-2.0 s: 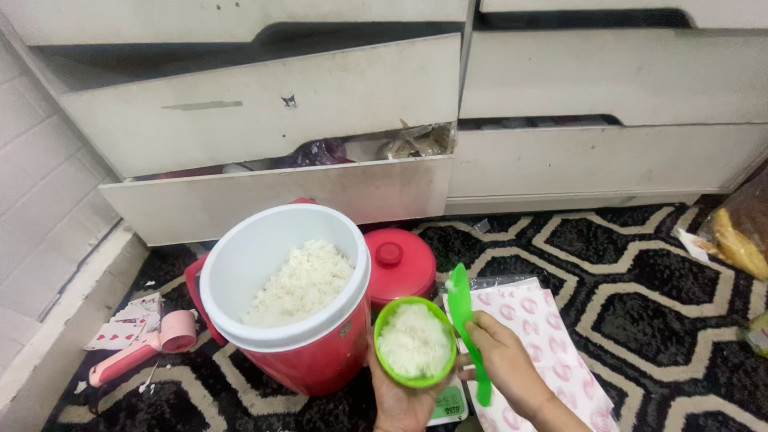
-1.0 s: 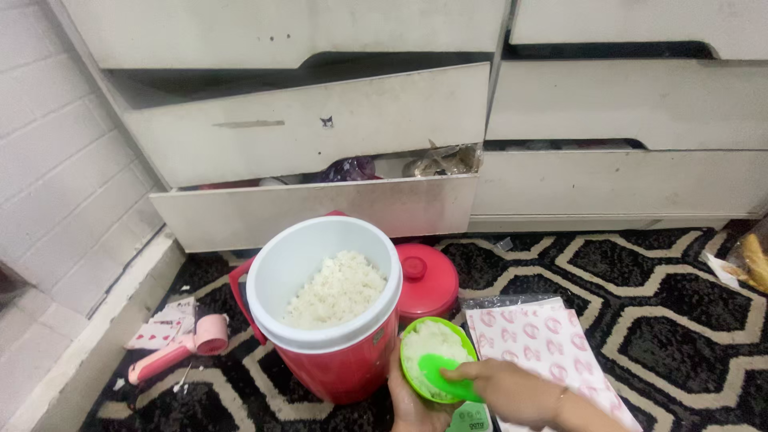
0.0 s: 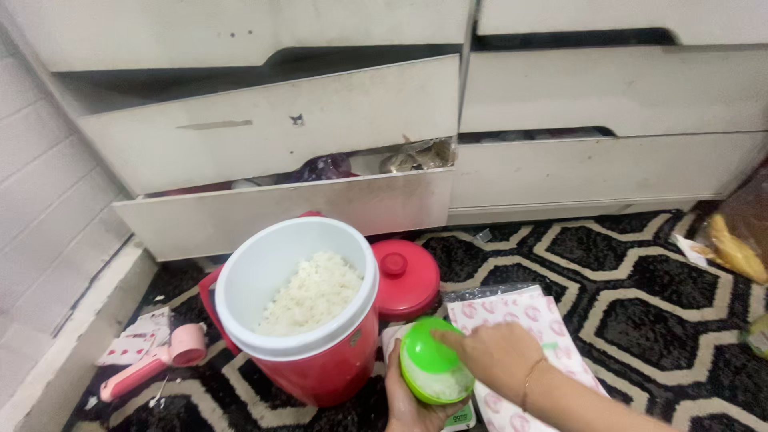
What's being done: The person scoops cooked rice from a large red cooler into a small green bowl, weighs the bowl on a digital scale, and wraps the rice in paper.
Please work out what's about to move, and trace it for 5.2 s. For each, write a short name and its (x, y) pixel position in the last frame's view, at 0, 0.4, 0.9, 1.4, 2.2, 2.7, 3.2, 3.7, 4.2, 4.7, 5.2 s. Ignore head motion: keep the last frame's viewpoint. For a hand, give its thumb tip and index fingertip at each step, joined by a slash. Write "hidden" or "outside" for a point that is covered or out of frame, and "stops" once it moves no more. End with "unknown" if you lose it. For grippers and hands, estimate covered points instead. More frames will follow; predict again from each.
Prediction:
small green bowl: (438, 362) (442, 360) (430, 355) (514, 365) (525, 369) (431, 337) (411, 342) stops
green rice spoon: (439, 348) (445, 347) (337, 265) (302, 283) stops
pink-printed wrapping paper: (528, 348) (528, 348) (528, 348) (528, 348) (528, 348) (606, 332) (643, 336) (641, 320) (579, 306) (574, 283) (578, 287)
molded portion of white rice: (438, 377) (444, 376) (430, 355) (514, 367) (519, 357) (521, 351) (521, 351) (521, 351) (521, 351) hidden hidden
left hand: (396, 343)/(440, 338) (401, 340)/(444, 334) (386, 339)/(429, 327) (478, 347)/(480, 341) (506, 358)/(490, 334) (438, 349)/(400, 322) (436, 369)/(427, 358) (500, 373)/(486, 344) (466, 345)/(452, 339) (519, 370)/(510, 350) (529, 402)/(516, 359)
right hand: (471, 358)/(440, 338) (476, 343)/(434, 330) (381, 270)/(332, 241) (538, 352)/(518, 359) (561, 353)/(528, 348) (576, 417)/(571, 397) (571, 395)/(569, 387) (573, 409)/(568, 364) (556, 351)/(563, 369) (505, 319)/(502, 314) (513, 319)/(508, 314)

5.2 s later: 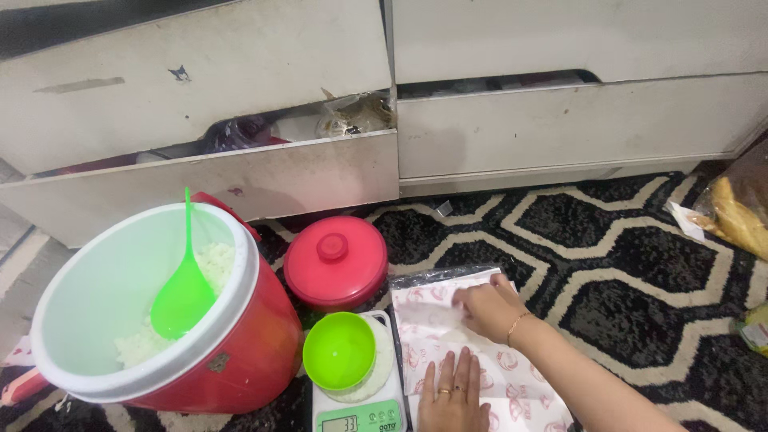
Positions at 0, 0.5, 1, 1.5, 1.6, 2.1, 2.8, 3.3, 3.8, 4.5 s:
pink-printed wrapping paper: (462, 346) (457, 359) (462, 362) (478, 361) (477, 362) (466, 356) (469, 346) (468, 355) (464, 342) (591, 312)
left hand: (485, 406)/(471, 359) (480, 398)/(466, 361) (438, 381)/(437, 376) (458, 394)/(451, 362) (442, 401)/(438, 366) (429, 364)/(429, 354) (432, 361)/(427, 323) (433, 366)/(432, 356) (438, 362)/(430, 329) (515, 379)/(486, 329)
right hand: (467, 315)/(462, 308) (481, 365)/(474, 353) (486, 385)/(476, 361) (496, 392)/(489, 363) (502, 402)/(500, 371) (495, 364)/(496, 359) (500, 354)/(491, 328) (496, 370)/(490, 343) (478, 332)/(478, 335) (610, 291)/(607, 309)

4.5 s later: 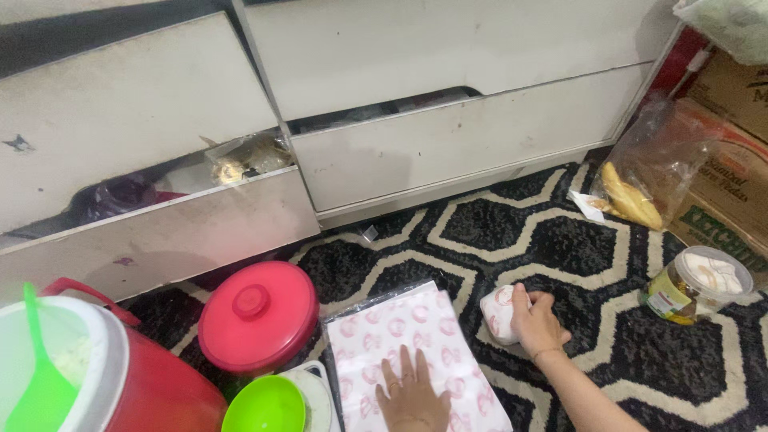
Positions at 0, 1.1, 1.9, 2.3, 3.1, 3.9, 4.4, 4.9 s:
green rice spoon: (44, 386) (44, 386) (56, 427) outside outside (38, 407) (13, 407) (6, 387)
large red cooler: (78, 378) (165, 412) outside outside outside outside outside outside
pink-printed wrapping paper: (504, 314) (433, 373) stops
left hand: (448, 396)/(416, 350) outside outside outside outside outside outside outside
right hand: (522, 286)/(524, 303) (108, 396)/(63, 373) (125, 402)/(130, 381) outside/(143, 431) (81, 417)/(70, 414) (72, 371)/(67, 384) (57, 372)/(52, 374) (75, 356)/(64, 353)

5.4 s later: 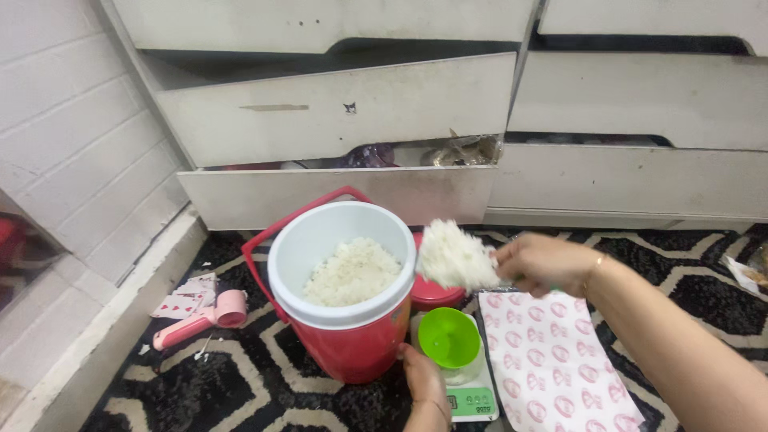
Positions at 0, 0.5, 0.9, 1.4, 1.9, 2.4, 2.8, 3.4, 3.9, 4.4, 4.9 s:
green rice spoon: (480, 264) (454, 337) (470, 316) (465, 320) (393, 240) (320, 297) (348, 273) (317, 296) (399, 262) (462, 332) (476, 287)
left hand: (389, 340)/(410, 342) (404, 340)/(423, 350) (406, 339)/(431, 340) (408, 344)/(411, 345) (289, 240)/(280, 233) (269, 255)/(270, 247) (265, 256)/(269, 248) (267, 261)/(271, 253) (268, 280)/(266, 273) (358, 252)/(328, 236) (370, 260)/(347, 239)
right hand: (498, 277)/(491, 281) (476, 343)/(473, 336) (505, 317)/(479, 311) (498, 327)/(478, 310) (419, 258)/(405, 241) (353, 296)/(354, 298) (371, 273)/(360, 271) (347, 296)/(350, 295) (422, 264)/(407, 267) (492, 350)/(473, 322) (499, 307)/(487, 281)

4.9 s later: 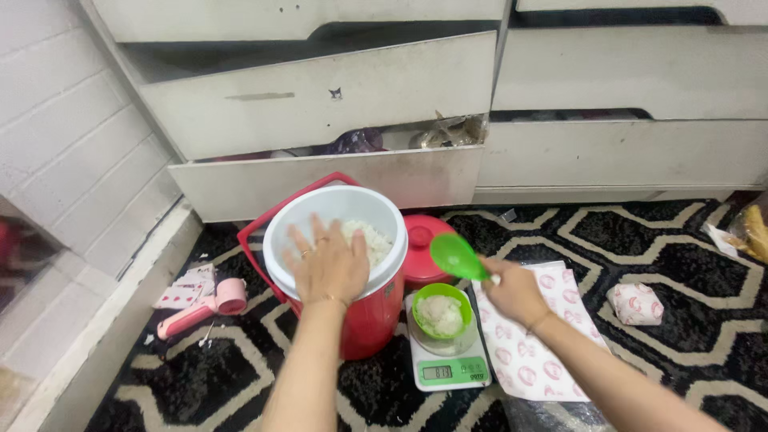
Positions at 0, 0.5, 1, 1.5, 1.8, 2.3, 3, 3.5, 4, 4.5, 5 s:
green rice spoon: (463, 260) (348, 222) (348, 251) (341, 259) (319, 281) (416, 249) (448, 310) (458, 298) (457, 291) (336, 247) (314, 252)
large red cooler: (340, 270) (337, 272) (351, 275) (352, 277) (348, 276) (346, 273) (339, 274) (337, 270) (334, 266) (329, 260) (320, 257)
left hand: (358, 238)/(335, 219) (282, 263)/(230, 243) (302, 299)/(233, 260) (304, 300)/(236, 259) (297, 289)/(236, 255) (294, 268)/(240, 240) (284, 255)/(260, 212) (289, 243)/(253, 228) (350, 298)/(309, 284) (308, 283)/(248, 262) (302, 275)/(247, 255)
right hand: (486, 277)/(475, 254) (372, 234)/(372, 247) (366, 258)/(371, 270) (369, 283)/(373, 283) (333, 295)/(337, 299) (432, 256)/(424, 264) (471, 336)/(453, 303) (475, 318)/(473, 301) (469, 313)/(465, 305) (359, 247)/(365, 246) (329, 250)/(332, 258)

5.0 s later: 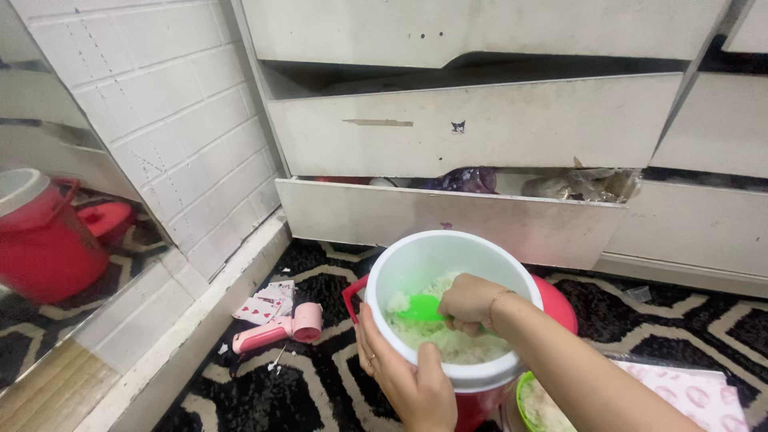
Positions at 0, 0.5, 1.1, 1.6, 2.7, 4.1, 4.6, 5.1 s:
small green bowl: (540, 406) (540, 406) (540, 406) (540, 406) (582, 419) outside outside outside
green rice spoon: (425, 308) (461, 291) (599, 391) (601, 392) (631, 414) outside outside outside
large red cooler: (451, 330) (465, 341) (470, 348) stops
left hand: (425, 346)/(367, 307) (429, 351)/(370, 311) (487, 430)/(493, 424) (482, 418)/(493, 414) (519, 414)/(532, 400) (541, 412)/(588, 405) (541, 416)/(577, 415) (541, 408)/(596, 420)
right hand: (443, 310)/(446, 322) (484, 301)/(493, 318) outside/(623, 398) outside/(616, 388) (637, 424)/(613, 413) outside outside outside

